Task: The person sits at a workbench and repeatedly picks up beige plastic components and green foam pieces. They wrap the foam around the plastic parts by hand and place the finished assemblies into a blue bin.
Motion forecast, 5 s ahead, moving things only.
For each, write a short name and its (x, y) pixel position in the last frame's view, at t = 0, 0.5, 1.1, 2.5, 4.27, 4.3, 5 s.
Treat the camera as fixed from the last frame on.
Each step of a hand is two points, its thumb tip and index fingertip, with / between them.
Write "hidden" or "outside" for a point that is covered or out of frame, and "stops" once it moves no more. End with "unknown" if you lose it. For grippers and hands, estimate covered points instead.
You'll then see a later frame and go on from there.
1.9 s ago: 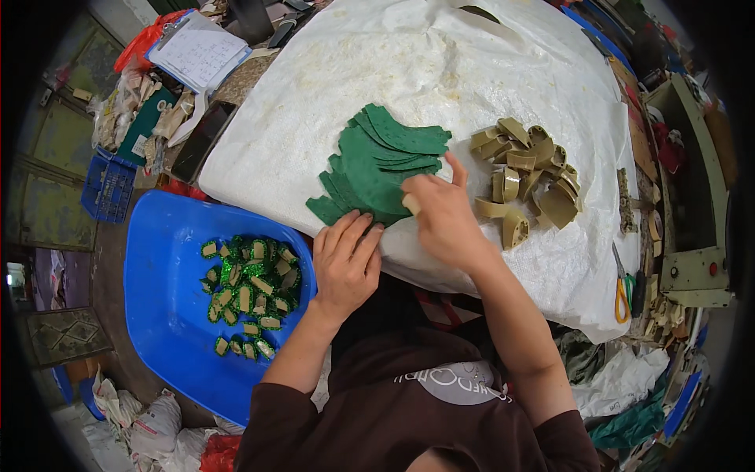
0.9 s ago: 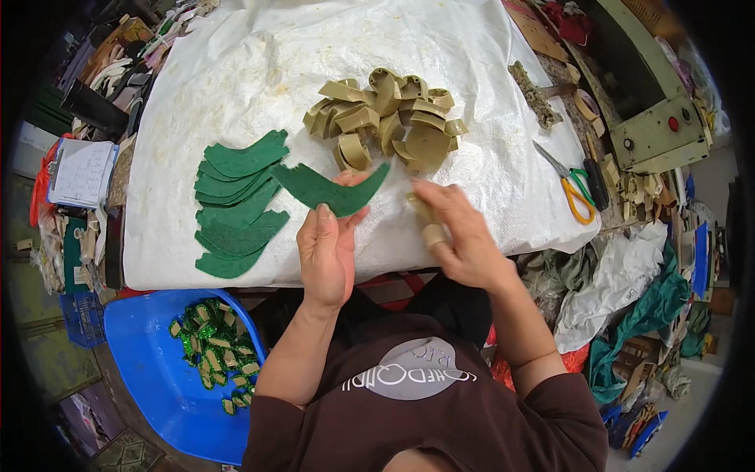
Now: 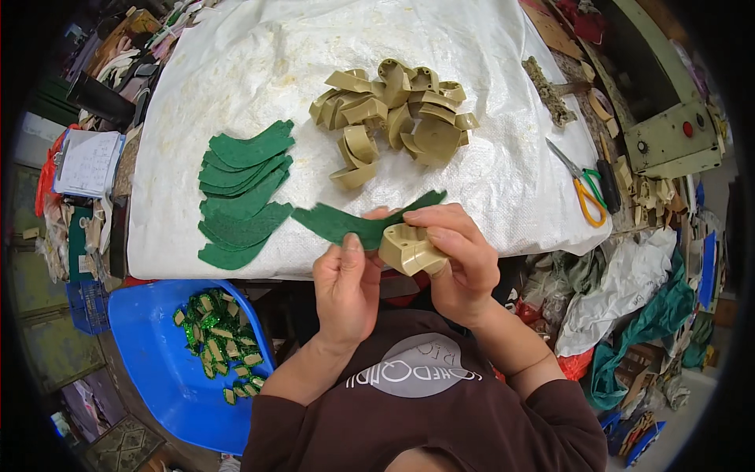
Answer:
curved green foam strip: (357, 228) (358, 244) (376, 237) (356, 212) (394, 255) (393, 251) (383, 251)
beige plastic heel piece: (409, 249) (406, 255) (390, 245) (353, 241) (401, 260) stops
left hand: (350, 237)/(380, 213) (362, 262)/(383, 236) (366, 256)/(369, 237) (349, 262)/(346, 261) (394, 264)/(378, 259) (396, 263)/(380, 258) (401, 281)/(399, 275)
right hand: (421, 247)/(431, 231) (407, 251)/(422, 240) (413, 267)/(400, 243) (413, 268)/(415, 239) (420, 248)/(405, 224) (416, 249)/(404, 234) (408, 272)/(389, 220)

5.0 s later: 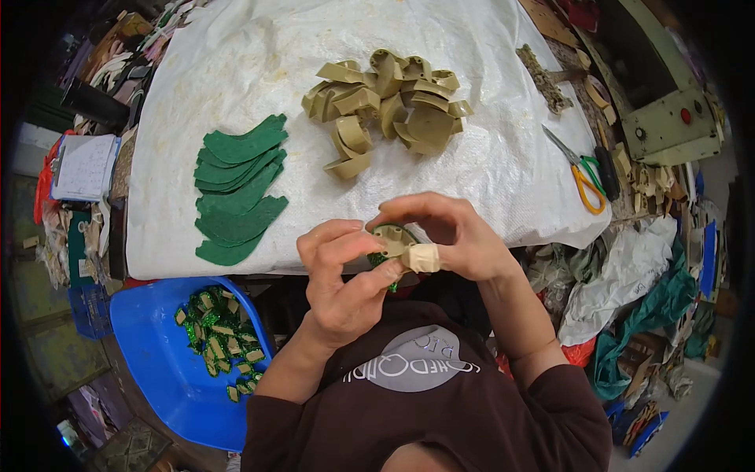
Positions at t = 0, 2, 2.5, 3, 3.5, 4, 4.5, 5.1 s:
curved green foam strip: (377, 242) (382, 235) (393, 247) (395, 241) (392, 221) (394, 222) (209, 295) hidden
beige plastic heel piece: (393, 247) hidden (392, 265) (398, 264) (387, 249) (391, 246) (212, 309) hidden
left hand: (397, 272)/(394, 266) (414, 285)/(354, 198) (386, 279)/(388, 233) (400, 273)/(379, 248) (401, 253)/(372, 235) (404, 245)/(371, 239) (229, 306)/(198, 301) (247, 258)/(215, 239)
right hand: (404, 263)/(383, 211) (388, 256)/(389, 213) (405, 230)/(393, 241) (415, 235)/(394, 240) (417, 219)/(383, 219) (393, 247)/(386, 209) (324, 241)/(301, 216) (282, 221)/(276, 211)

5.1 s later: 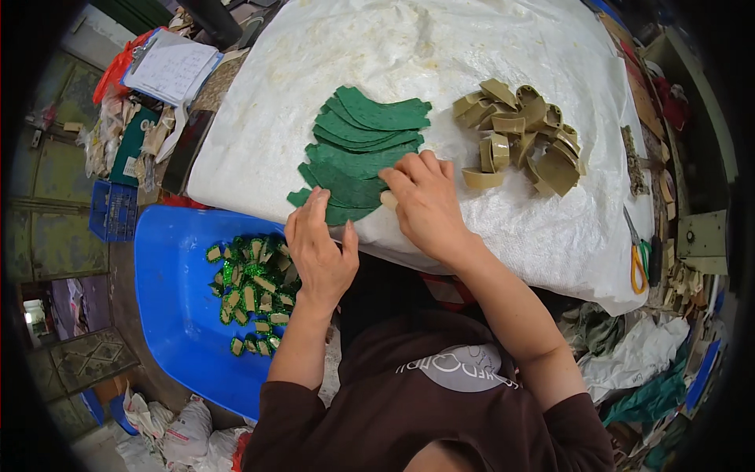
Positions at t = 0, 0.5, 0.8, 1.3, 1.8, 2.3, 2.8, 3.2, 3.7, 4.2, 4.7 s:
curved green foam strip: (352, 190) (419, 222) (415, 200) (500, 175) (445, 185) (463, 221) (490, 233) (481, 239) (477, 243) (499, 238) (452, 259)
beige plastic heel piece: (483, 179) (483, 179) (498, 192) (522, 212) (541, 231) (560, 227) (527, 264) (513, 261) (498, 252) (499, 253) (479, 269)
left hand: (340, 222)/(323, 191) (401, 249)/(392, 205) (397, 198)/(427, 173) (493, 171)/(499, 149) (436, 175)/(452, 158) (444, 208)/(468, 200) (473, 235)/(498, 227) (474, 240)/(494, 229) (464, 239)/(472, 232) (481, 264)/(484, 232) (471, 262)/(465, 253)
right hand: (393, 201)/(392, 190) (475, 232)/(471, 216) (487, 193)/(487, 165) (483, 202)/(485, 176) (535, 243)/(547, 218) (563, 244)/(566, 215) (514, 265)/(544, 254) (504, 266)/(524, 254) (504, 279)/(501, 262) (507, 267)/(505, 264) (496, 283)/(492, 270)

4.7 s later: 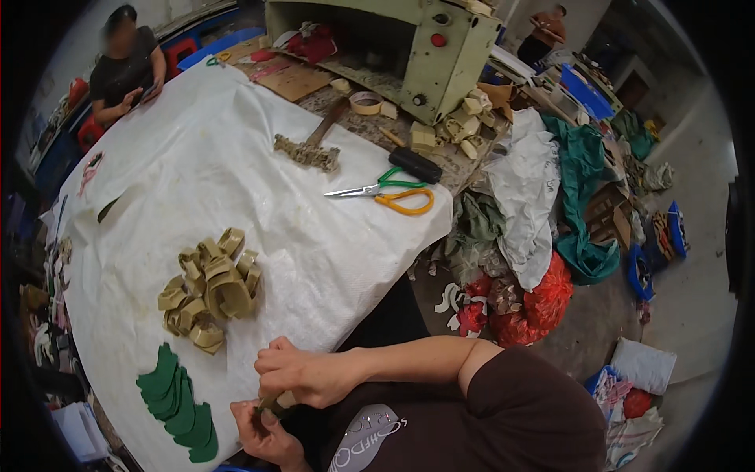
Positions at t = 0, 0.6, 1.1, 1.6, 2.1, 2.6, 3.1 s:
curved green foam strip: (258, 417) (248, 396) (245, 396) (242, 395) (271, 380) (269, 391) (258, 409)
beige plastic heel piece: (268, 409) (257, 406) (255, 406) (252, 405) (277, 410) (284, 398) (251, 422)
left hand: (264, 408)/(261, 403) (265, 406)/(257, 412) (261, 408)/(254, 412) (256, 409)/(246, 412) (294, 415)/(275, 427) (288, 409)/(287, 416) (263, 421)/(254, 423)
right hand: (297, 393)/(274, 401) (276, 402)/(269, 402) (275, 401)/(265, 400) (281, 406)/(261, 405) (302, 374)/(282, 358) (303, 380)/(282, 381) (309, 389)/(289, 375)

